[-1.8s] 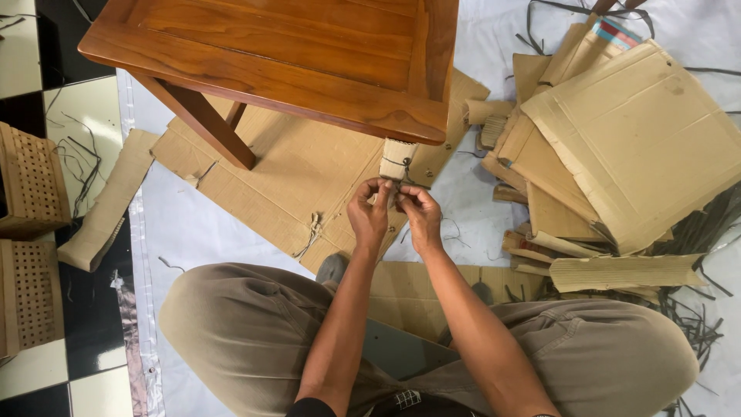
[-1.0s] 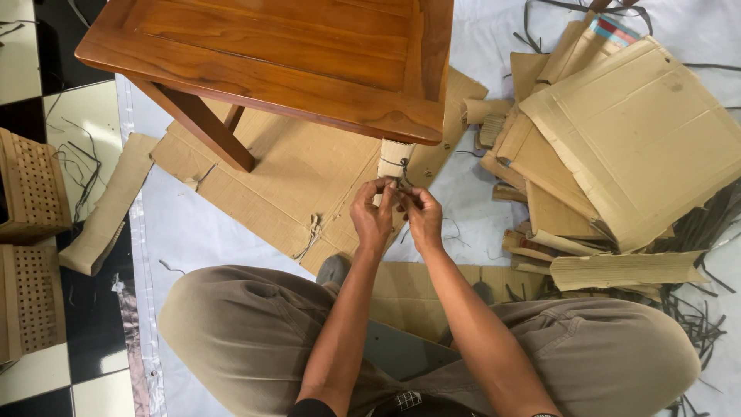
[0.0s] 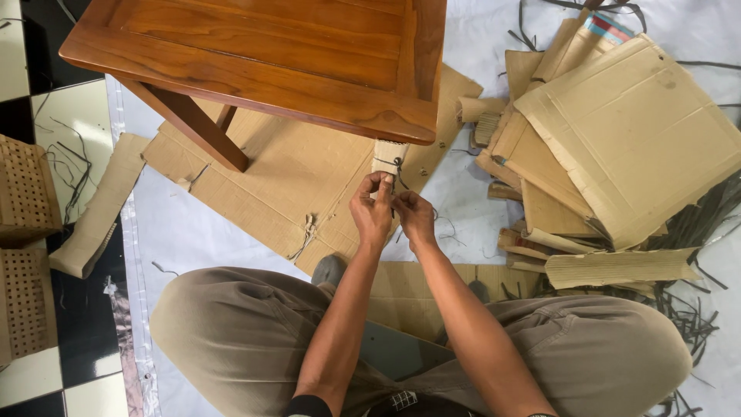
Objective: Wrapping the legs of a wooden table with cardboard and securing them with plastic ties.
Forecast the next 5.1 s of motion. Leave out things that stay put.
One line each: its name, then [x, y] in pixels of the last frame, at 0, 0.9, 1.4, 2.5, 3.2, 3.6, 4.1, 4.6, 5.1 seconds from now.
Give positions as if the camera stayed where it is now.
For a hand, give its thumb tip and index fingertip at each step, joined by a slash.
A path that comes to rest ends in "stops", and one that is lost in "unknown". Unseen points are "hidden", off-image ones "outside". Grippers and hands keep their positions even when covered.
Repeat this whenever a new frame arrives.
black plastic tie: hidden hidden hidden [517, 287] [437, 223] [448, 217] [495, 177] [422, 166] [391, 183]
black plastic tie: hidden hidden hidden hidden [444, 248] [446, 249] [420, 251] stops
left hand: [388, 179]/[390, 179] [385, 184]/[389, 182] [414, 224]/[416, 225] [443, 265]/[442, 264] [436, 228]/[437, 228] [440, 238]/[439, 240] [424, 262]/[421, 254] [356, 174]/[353, 165] [367, 173]/[370, 171]
right hand: [391, 198]/[392, 201] [392, 210]/[391, 204] [414, 239]/[413, 231] [520, 292]/[521, 285] [437, 238]/[439, 234] [443, 223]/[444, 224] [492, 193]/[487, 186] [425, 173]/[424, 165] [402, 174]/[397, 172]

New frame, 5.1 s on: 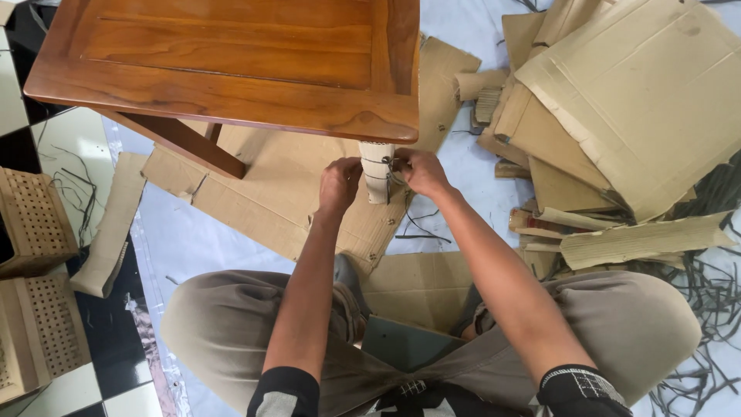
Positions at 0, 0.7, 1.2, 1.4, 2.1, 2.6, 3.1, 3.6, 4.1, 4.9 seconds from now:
black plastic tie: [388, 174] [378, 205] [384, 204] [385, 207] [385, 204] [383, 206] [382, 205] [380, 200] stops
left hand: [362, 165]/[365, 164] [373, 198]/[373, 200] [385, 199]/[385, 203] [387, 201]/[385, 204] [385, 203]/[385, 202] [382, 210]/[377, 202] [388, 220]/[387, 214] [369, 198]/[378, 196] [381, 203]/[382, 203] [382, 211]/[381, 211]
right hand: [397, 163]/[392, 161] [396, 204]/[392, 198] [388, 218]/[386, 213] [388, 222]/[385, 217] [395, 220]/[392, 213] [393, 219]/[386, 212] [394, 213]/[380, 204] [387, 208]/[385, 205] [389, 206]/[389, 202] [402, 197]/[401, 194]

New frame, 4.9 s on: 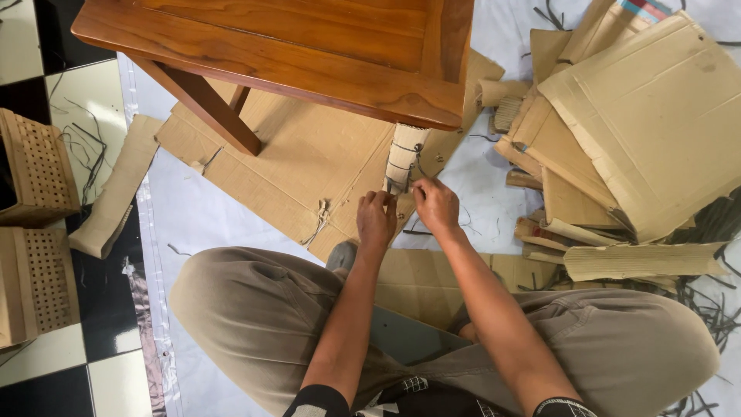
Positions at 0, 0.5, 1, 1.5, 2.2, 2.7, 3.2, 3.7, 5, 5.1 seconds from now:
left hand: [394, 201]/[393, 201] [396, 203]/[394, 207] [401, 210]/[404, 210] [389, 201]/[390, 205] [398, 211]/[396, 211] [392, 185]/[394, 184] [399, 188]/[397, 190] [397, 185]/[395, 188] [392, 181]/[391, 183] [391, 179]/[391, 182]
right hand: [416, 190]/[415, 186] [417, 179]/[421, 179] [415, 183]/[416, 181] [423, 184]/[422, 181] [404, 196]/[403, 189] [408, 189]/[406, 184] [406, 197]/[404, 197] [404, 189]/[407, 186] [404, 192]/[404, 191] [402, 193]/[404, 193]

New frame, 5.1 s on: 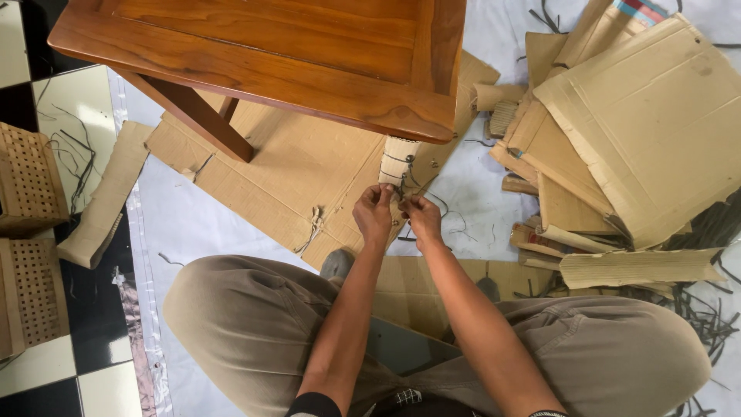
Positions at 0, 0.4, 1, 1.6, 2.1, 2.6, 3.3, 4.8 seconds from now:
black plastic tie: [409, 240] [409, 240] [418, 237] [401, 232] [416, 243] [421, 161] [413, 165] [392, 207]
left hand: [388, 188]/[389, 191] [392, 187]/[393, 187] [384, 191]/[385, 189] [396, 220]/[395, 219] [388, 218]/[386, 212] [373, 172]/[376, 156] [374, 171]/[380, 163] [393, 209]/[390, 212]
right hand: [400, 201]/[402, 201] [396, 205]/[398, 207] [432, 230]/[432, 223] [398, 237]/[395, 232] [422, 223]/[422, 216] [420, 168]/[420, 159] [408, 167]/[401, 164] [394, 229]/[392, 231]

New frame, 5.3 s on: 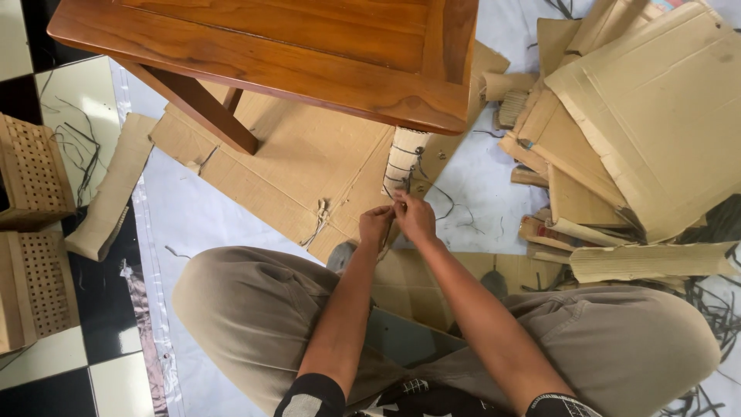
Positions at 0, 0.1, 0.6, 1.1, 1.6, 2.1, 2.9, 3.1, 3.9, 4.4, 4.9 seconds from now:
left hand: [399, 210]/[395, 210] [399, 214]/[396, 212] [397, 214]/[398, 212] [385, 193]/[392, 196] [387, 197]/[394, 196] [390, 207]/[391, 206] [379, 202]/[377, 206] [379, 204]/[379, 206] [393, 212]/[393, 210] [388, 193]/[391, 197] [394, 194]/[391, 195]
right hand: [394, 203]/[396, 200] [397, 204]/[401, 201] [407, 206]/[400, 198] [400, 205]/[398, 203] [397, 203]/[396, 199] [405, 203]/[403, 196] [414, 189]/[417, 189] [415, 194]/[412, 188] [403, 202]/[399, 198] stops

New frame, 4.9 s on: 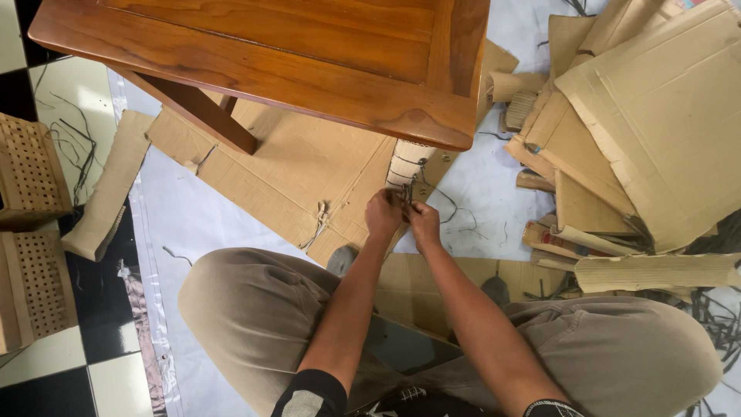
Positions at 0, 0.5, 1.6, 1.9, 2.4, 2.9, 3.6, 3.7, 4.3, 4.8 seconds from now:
polished wooden table: [284, 37] [284, 37] [284, 37] [284, 37] [284, 37] [284, 37] [284, 37] [274, 19] [278, 9] outside
corrugated cardboard sleeve: [408, 166] [408, 166] [408, 166] [408, 166] [408, 166] [408, 166] [408, 166] [399, 159] [400, 157] [412, 126]
black plastic tie: [408, 176] [408, 176] [408, 176] [408, 176] [408, 176] [408, 176] [408, 176] [401, 168] [402, 166] [413, 134]
black plastic tie: [404, 185] [404, 185] [404, 185] [404, 185] [404, 185] [404, 185] [404, 185] [398, 180] [399, 179] [410, 149]
black plastic tie: [405, 200] [404, 202] [403, 196] [402, 196] [406, 198] [408, 206] [390, 203] [388, 206] [382, 203] [398, 174]
left hand: [396, 197]/[393, 199] [395, 198]/[394, 203] [393, 192]/[394, 192] [390, 189]/[392, 189] [404, 194]/[403, 192] [400, 196]/[400, 191] [194, 73]/[213, 70] [180, 40]/[170, 56] [184, 28]/[165, 25] [193, 9]/[198, 21]
right hand: [404, 204]/[401, 206] [405, 202]/[407, 199] [413, 205]/[415, 205] [414, 209]/[412, 211] [410, 216]/[409, 215] [421, 218]/[421, 212] [477, 89]/[481, 64] [452, 83]/[456, 61] [454, 84]/[460, 47] [468, 29]/outside

